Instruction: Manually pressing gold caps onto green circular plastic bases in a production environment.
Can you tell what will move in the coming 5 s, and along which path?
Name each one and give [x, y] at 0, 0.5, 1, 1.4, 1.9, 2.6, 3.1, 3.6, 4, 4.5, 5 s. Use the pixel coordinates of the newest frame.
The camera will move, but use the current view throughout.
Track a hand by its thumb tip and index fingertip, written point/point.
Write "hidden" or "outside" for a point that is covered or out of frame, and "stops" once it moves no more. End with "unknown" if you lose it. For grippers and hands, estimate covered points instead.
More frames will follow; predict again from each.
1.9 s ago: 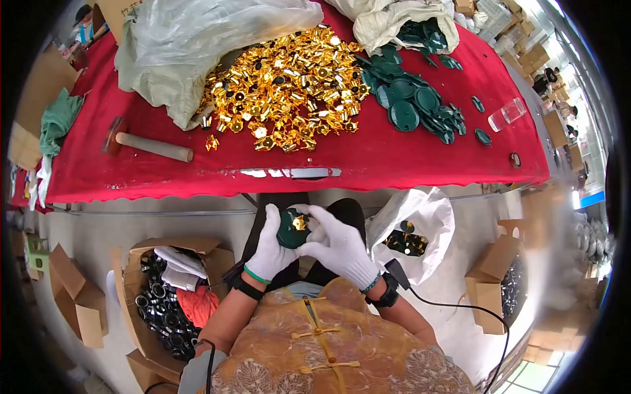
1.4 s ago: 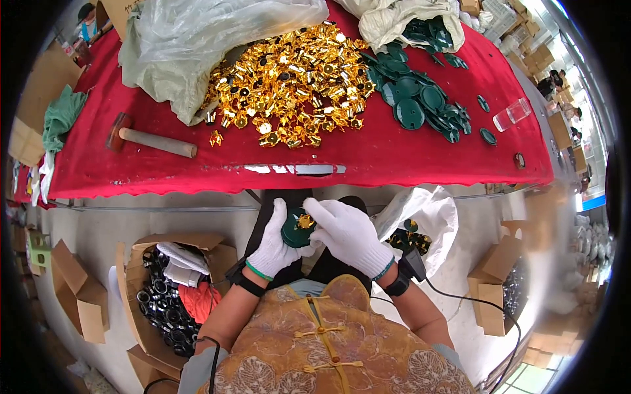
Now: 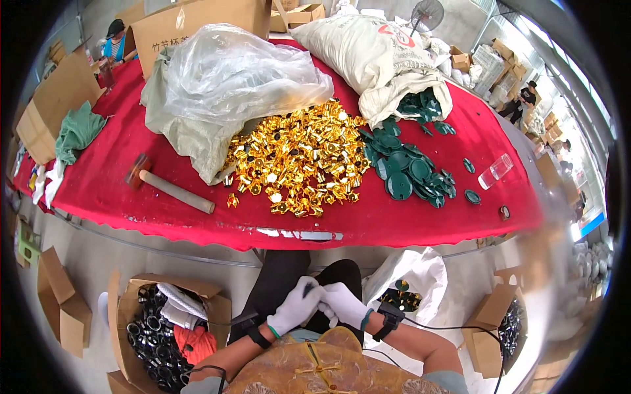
green round plastic base: [308, 291] [308, 289] [301, 301] [309, 307] [319, 309] [318, 298] [317, 308] [313, 282] [301, 300] [307, 319] [309, 286]
left hand: [320, 291]/[318, 285] [320, 290]/[314, 279] [304, 280]/[312, 289] [321, 313]/[321, 294] [323, 278]/[334, 297] [332, 307]/[328, 286] [322, 279]/[331, 296] [324, 284]/[317, 262] [302, 269]/[317, 294] [316, 287]/[330, 310] [320, 290]/[313, 267]
right hand: [319, 293]/[323, 302] [318, 291]/[315, 298] [310, 301]/[310, 290] [315, 298]/[314, 309] [319, 307]/[336, 295] [320, 284]/[307, 290] [316, 300]/[328, 293] [323, 263]/[311, 275] [310, 314]/[320, 299] [307, 320]/[323, 307] [309, 270]/[304, 278]

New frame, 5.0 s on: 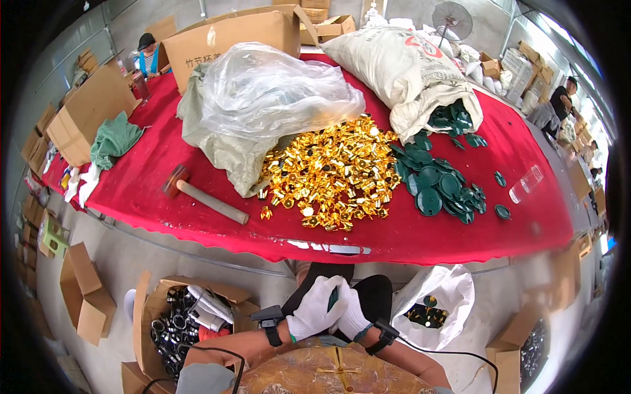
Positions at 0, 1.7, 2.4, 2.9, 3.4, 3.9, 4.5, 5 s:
green round plastic base: [333, 297] [321, 322] [334, 292] [326, 322] [334, 303] [318, 308] [321, 321] [317, 313]
left hand: [344, 301]/[338, 279] [336, 291]/[342, 312] [345, 293]/[342, 277] [336, 294]/[343, 315] [345, 307]/[343, 288] [328, 284]/[338, 304] [333, 298]/[339, 317] [326, 289]/[330, 309]
right hand: [336, 282]/[330, 289] [321, 328]/[340, 316] [343, 282]/[332, 300] [328, 322]/[345, 318] [342, 290]/[328, 305] [330, 319]/[332, 304] [324, 329]/[334, 322] [326, 317]/[332, 309]

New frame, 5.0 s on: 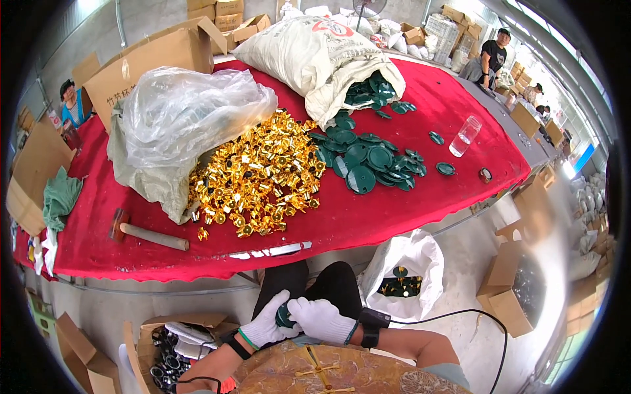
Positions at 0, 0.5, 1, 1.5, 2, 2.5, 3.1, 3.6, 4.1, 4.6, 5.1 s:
green round plastic base: [285, 316] [288, 321] [291, 320] [306, 314] [293, 319] [296, 315] [301, 313] [296, 311] [312, 307] [291, 295] [288, 301]
left hand: [286, 290]/[296, 309] [286, 295]/[302, 307] [287, 294]/[304, 304] [320, 317]/[305, 304] [298, 291]/[307, 308] [293, 292]/[303, 294] [302, 290]/[306, 294] [293, 286]/[308, 295] [321, 309]/[311, 300] [275, 268]/[302, 278] [274, 272]/[304, 285]
right hand: [295, 317]/[297, 308] [297, 320]/[300, 312] [295, 318]/[301, 312] [308, 316]/[310, 320] [299, 318]/[304, 307] [295, 306]/[303, 302] [305, 304]/[312, 303] [299, 310]/[305, 303] [313, 309]/[313, 315] [305, 307]/[306, 283] [300, 307]/[297, 288]

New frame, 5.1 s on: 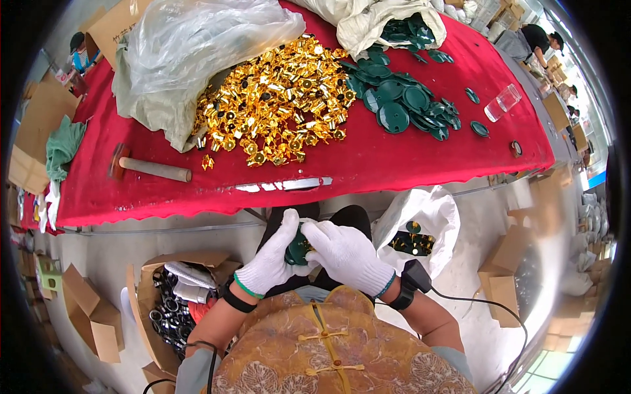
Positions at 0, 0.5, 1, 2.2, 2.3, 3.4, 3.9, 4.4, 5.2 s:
green round plastic base: [298, 246] [307, 267] [309, 276] [295, 262] [297, 263] [289, 246] [293, 240] [411, 229] hidden
shiny gold cap: [307, 245] [312, 257] [318, 268] [307, 264] [308, 265] [294, 239] hidden hidden hidden
green round plastic base: [392, 117] [392, 117] [392, 117] [392, 117] [392, 117] [394, 120] [293, 226] [301, 248] [299, 249]
left hand: [286, 210]/[318, 229] [294, 227]/[322, 243] [339, 297]/[320, 250] [308, 264]/[306, 246] [311, 267]/[308, 247] [264, 222]/[290, 223] [264, 215]/[297, 209] [290, 225]/[307, 229] [289, 225]/[308, 229]
right hand: [310, 254]/[310, 232] [315, 274]/[316, 256] [319, 263]/[318, 268] [305, 274]/[306, 257] [306, 275]/[307, 258] [376, 137]/[390, 112] [298, 247]/[297, 230] [410, 229]/[416, 217] [356, 172]/[352, 155]

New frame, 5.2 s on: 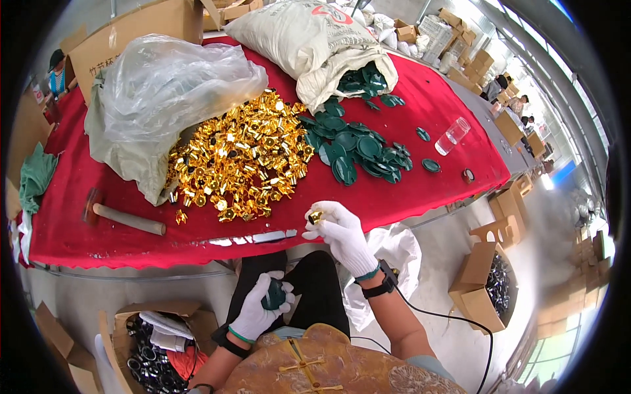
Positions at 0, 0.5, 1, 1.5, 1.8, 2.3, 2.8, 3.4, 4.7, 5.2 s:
shiny gold cap: [315, 217] [295, 270] [294, 282] [291, 283] [290, 285] [288, 290] [291, 289] [290, 292] hidden hidden
left hand: [262, 274]/[280, 276] [248, 258]/[282, 258] [264, 264]/[287, 262] [267, 267]/[287, 266] [273, 269]/[290, 270] [271, 271]/[287, 270] [269, 269]/[285, 272] [272, 272]/[287, 275] [267, 267]/[289, 286] [264, 274]/[280, 277]
right hand: [320, 223]/[315, 207] [299, 278]/[294, 259] [296, 291]/[292, 274] [293, 291]/[293, 272] [293, 292]/[292, 273] [292, 297]/[285, 279] [294, 294]/[288, 282] [291, 298]/[289, 284] [281, 305]/[289, 291] [273, 293]/[281, 289]

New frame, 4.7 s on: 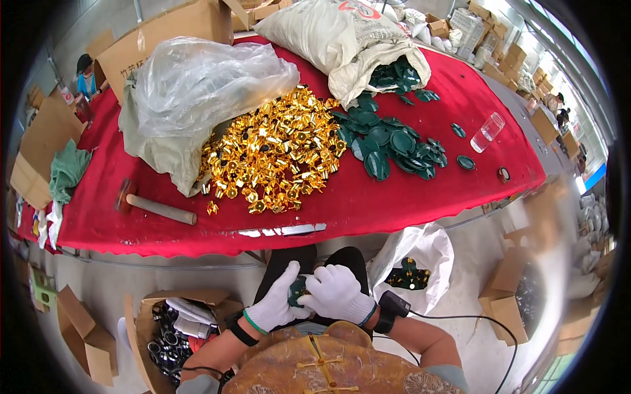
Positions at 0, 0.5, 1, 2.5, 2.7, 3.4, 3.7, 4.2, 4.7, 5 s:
green round plastic base: [298, 291] [296, 296] hidden [290, 309] [288, 281] [275, 293] [277, 299] [271, 288] [266, 284] [269, 279]
shiny gold cap: hidden hidden hidden hidden hidden hidden [283, 294] [278, 289] [272, 283] [276, 281]
left hand: [292, 260]/[313, 281] [288, 267]/[305, 271] [302, 272]/[301, 263] [282, 282]/[300, 292] [296, 285]/[284, 264] [265, 265]/[286, 275] [270, 271]/[290, 281] [282, 285]/[278, 276] [248, 255]/[277, 265] [261, 267]/[276, 272]
right hand: [303, 299]/[313, 286] [298, 286]/[305, 283] [292, 286]/[301, 277] [284, 294]/[292, 289] [289, 273]/[290, 284] [281, 297]/[276, 281] [285, 303]/[283, 287] [279, 294]/[283, 297] [278, 293]/[271, 273] [270, 285]/[277, 283]

